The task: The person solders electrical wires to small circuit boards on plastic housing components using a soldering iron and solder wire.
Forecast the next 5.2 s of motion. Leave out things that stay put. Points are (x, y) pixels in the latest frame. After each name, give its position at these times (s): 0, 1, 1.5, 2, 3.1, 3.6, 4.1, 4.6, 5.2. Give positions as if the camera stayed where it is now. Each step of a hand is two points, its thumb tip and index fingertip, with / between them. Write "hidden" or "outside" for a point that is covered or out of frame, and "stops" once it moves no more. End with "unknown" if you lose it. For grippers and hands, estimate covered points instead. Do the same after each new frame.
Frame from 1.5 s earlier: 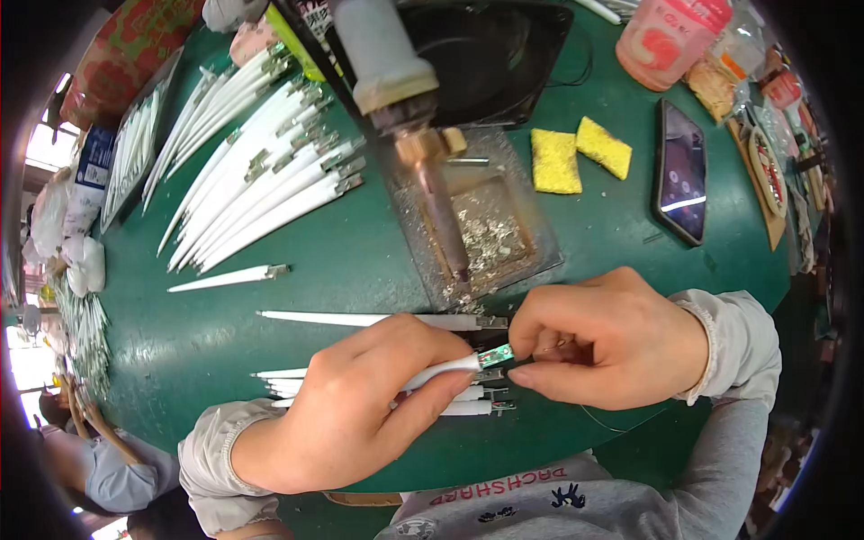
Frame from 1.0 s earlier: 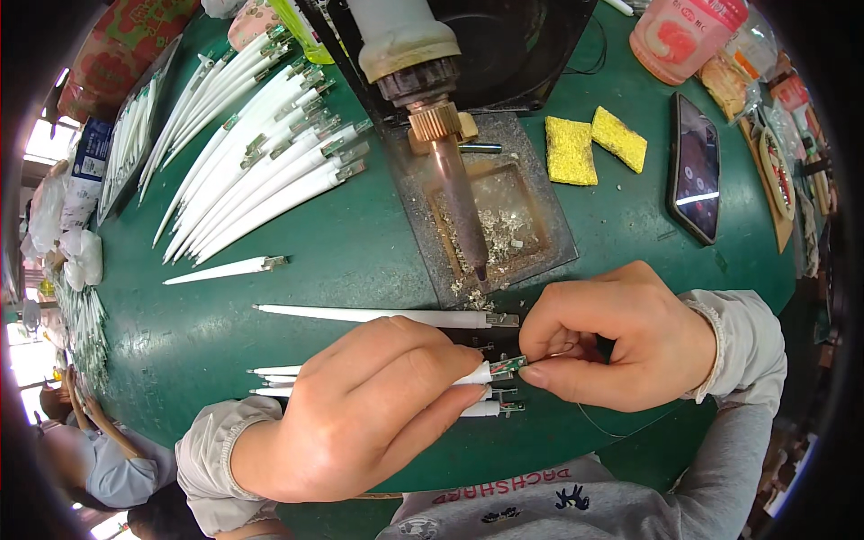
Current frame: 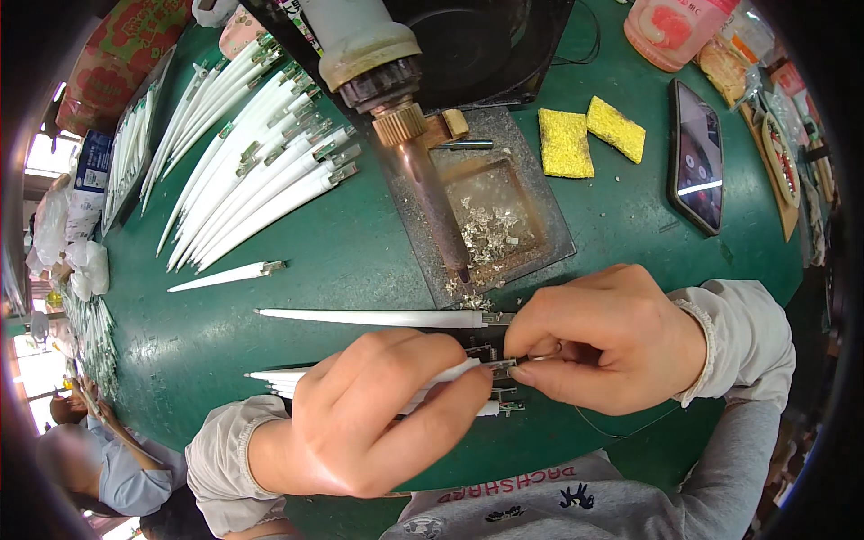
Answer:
thin solder wire: (582, 414) (558, 407) (546, 401) (560, 404) (545, 392) (571, 370) (547, 369) (551, 372) (559, 388)
white pen housing with circuit board: (228, 275) (293, 314) (412, 376) (411, 369) (409, 371) (398, 336) (451, 297) (452, 312) (402, 352)
left hand: (443, 400)/(467, 372) (315, 326)/(310, 307) (458, 377)/(458, 340) (460, 371)/(463, 344) (467, 379)/(472, 349) (455, 336)/(452, 313) (448, 299)/(442, 291) (442, 313)/(436, 310) (458, 348)/(456, 328)
right hand: (540, 370)/(542, 355) (532, 388)/(523, 360) (529, 358)/(517, 333) (527, 351)/(517, 324) (524, 367)/(510, 334) (535, 319)/(547, 288) (526, 300)/(540, 269) (534, 317)/(546, 274) (522, 330)/(513, 304)

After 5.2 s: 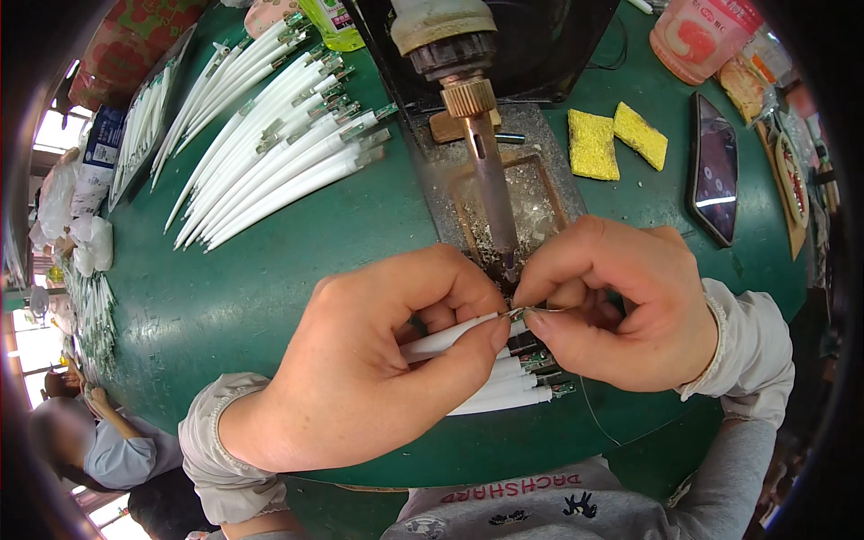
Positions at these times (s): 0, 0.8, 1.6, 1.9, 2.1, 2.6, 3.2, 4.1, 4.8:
thin solder wire: (583, 387) (588, 394) (565, 355) (565, 354) (564, 354) (583, 360) (568, 367) (582, 384) (674, 329)
white pen housing with circuit board: (432, 343) (464, 333) (480, 277) (482, 273) (477, 275) (468, 282) (434, 308) (428, 353) (476, 350)
left hand: (482, 342)/(481, 321) (480, 343)/(482, 310) (486, 296)/(471, 286) (486, 289)/(471, 280) (485, 291)/(477, 275) (480, 297)/(469, 285) (496, 303)/(475, 289) (476, 355)/(483, 341) (470, 425)/(479, 349)
right hand: (548, 327)/(542, 299) (542, 323)/(537, 313) (560, 298)/(565, 273) (557, 295)/(561, 268) (557, 294)/(561, 266) (562, 285)/(573, 260) (558, 296)/(569, 265) (551, 342)/(545, 307) (615, 205)/(631, 168)

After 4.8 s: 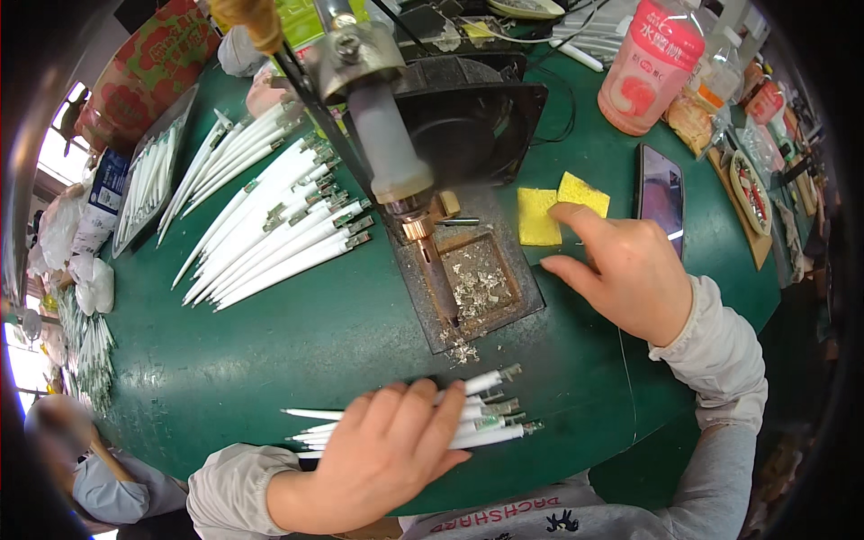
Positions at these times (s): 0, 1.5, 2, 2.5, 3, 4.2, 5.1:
yellow rectangular sponge: (537, 216) (475, 319) (546, 237) stops
thin solder wire: (625, 358) (579, 402) (626, 369) (547, 370) (519, 397) (554, 423) (550, 411)
white pen housing with circuit board: (452, 391) (415, 383) hidden hidden hidden hidden hidden
white pen housing with circuit board: hidden hidden hidden hidden (439, 380) (438, 383) (480, 358)
left hand: (453, 456)/(454, 389) (479, 470)/(479, 427) (471, 483)/(460, 420) (343, 265)/(336, 251) (446, 385)/(448, 359) (462, 388)/(461, 374) (462, 381)/(453, 365)
right hand: (563, 263)/(575, 230) (512, 332)/(493, 306) (586, 271)/(570, 237) (520, 375)/(519, 365) (509, 372)/(505, 350) (521, 368)/(503, 362) (521, 356)/(517, 339)

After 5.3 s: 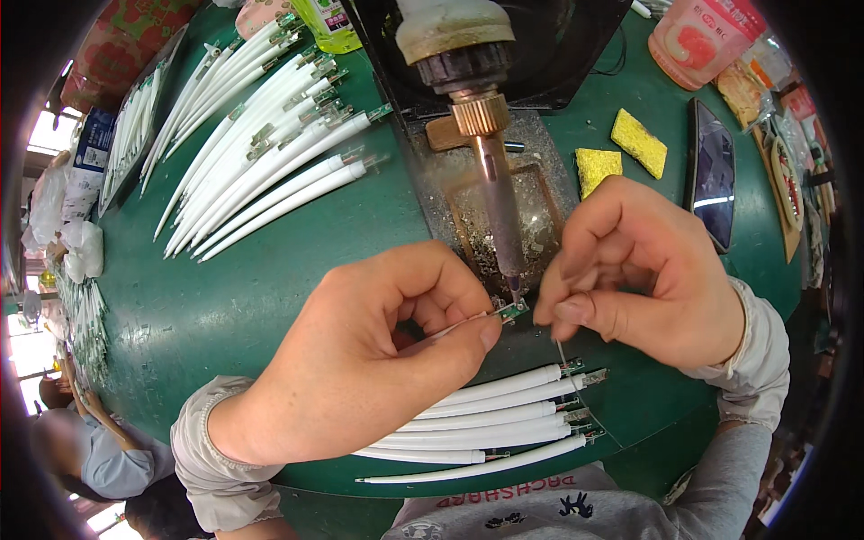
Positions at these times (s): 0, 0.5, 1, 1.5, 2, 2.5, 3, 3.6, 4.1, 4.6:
thin solder wire: (563, 358) (578, 369) (574, 363) (539, 338) (543, 340) (560, 366) (574, 367) (567, 366) (578, 384) (572, 382)
white pen housing with circuit board: (445, 331) (501, 295) (495, 285) (454, 323) (442, 338) (433, 319) (429, 325) (425, 337) (430, 335) (452, 341)
left hand: (484, 338)/(475, 321) (492, 307)/(483, 278) (478, 299)/(470, 284) (491, 339)/(484, 305) (471, 339)/(472, 312) (478, 326)/(478, 299) (479, 323)/(475, 296) (482, 339)/(464, 310) (479, 337)/(468, 316) (496, 360)/(491, 330)
right hand: (568, 304)/(583, 268) (564, 312)/(568, 280) (559, 313)/(564, 277) (560, 313)/(546, 297) (535, 313)/(540, 302) (560, 340)/(568, 286) (562, 315)/(572, 286) (556, 317)/(570, 283) (536, 334)/(552, 298) (533, 340)/(543, 301)

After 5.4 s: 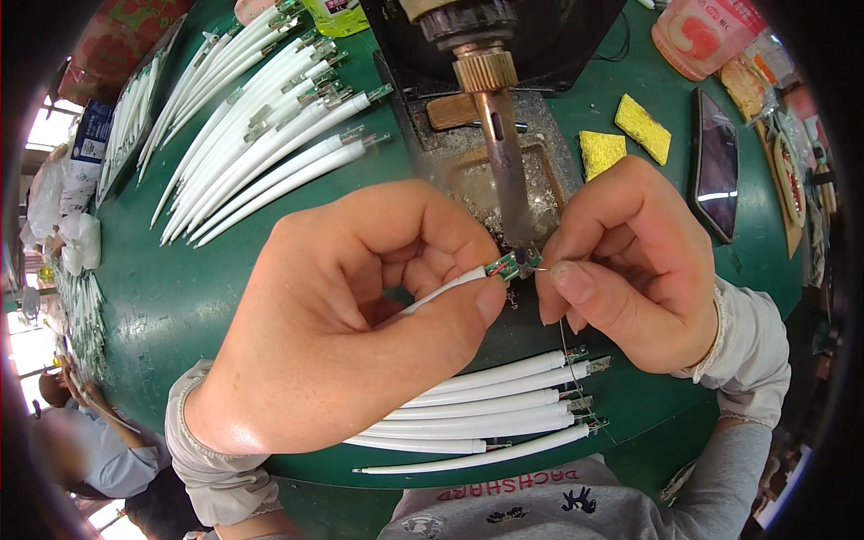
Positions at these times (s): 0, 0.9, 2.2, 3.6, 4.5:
thin solder wire: (563, 340) (593, 348) (557, 357) (570, 360) (570, 355)
white pen housing with circuit board: (432, 296) (427, 333) (417, 370) stops
white pen housing with circuit board: (281, 188) (281, 188) (447, 341) (412, 313) (404, 315)
left hand: (490, 299)/(473, 272) (469, 333)/(470, 306) (459, 347)/(465, 307) (467, 315)/(454, 293) (470, 322)/(456, 298)
right hand: (567, 284)/(572, 243) (571, 261)/(580, 236) (550, 318)/(536, 288) (566, 305)/(576, 270) (574, 303)/(587, 268)

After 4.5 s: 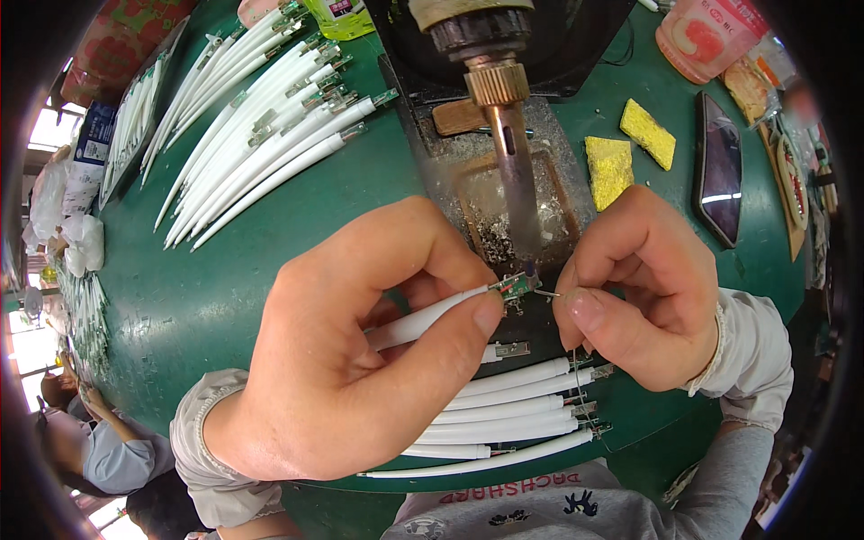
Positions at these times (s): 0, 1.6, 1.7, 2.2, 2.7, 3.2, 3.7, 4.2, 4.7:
thin solder wire: (575, 362) (570, 361) (582, 365) (599, 360) (596, 361) (589, 358) (577, 383) (552, 302) (548, 298)
white pen housing with circuit board: (412, 324) (410, 326) (414, 324) (459, 342) (425, 353) (425, 353) hidden hidden hidden
white pen housing with circuit board: (270, 181) (270, 181) (270, 181) (270, 181) (336, 220) (425, 273) (440, 361) (449, 364) (449, 364)
left hand: (476, 330)/(462, 306) (477, 329)/(461, 306) (468, 328)/(455, 304) (478, 338)/(485, 318) (381, 213)/(379, 173) (434, 288)/(432, 243) (488, 371)/(490, 333) (495, 369)/(496, 344) (496, 371)/(498, 346)
right hand: (579, 311)/(592, 275) (584, 295)/(591, 256) (591, 287)/(595, 253) (593, 272)/(592, 249) (578, 278)/(585, 262) (564, 312)/(560, 259) (552, 345)/(545, 310) (551, 345)/(549, 321) (550, 349)/(552, 319)

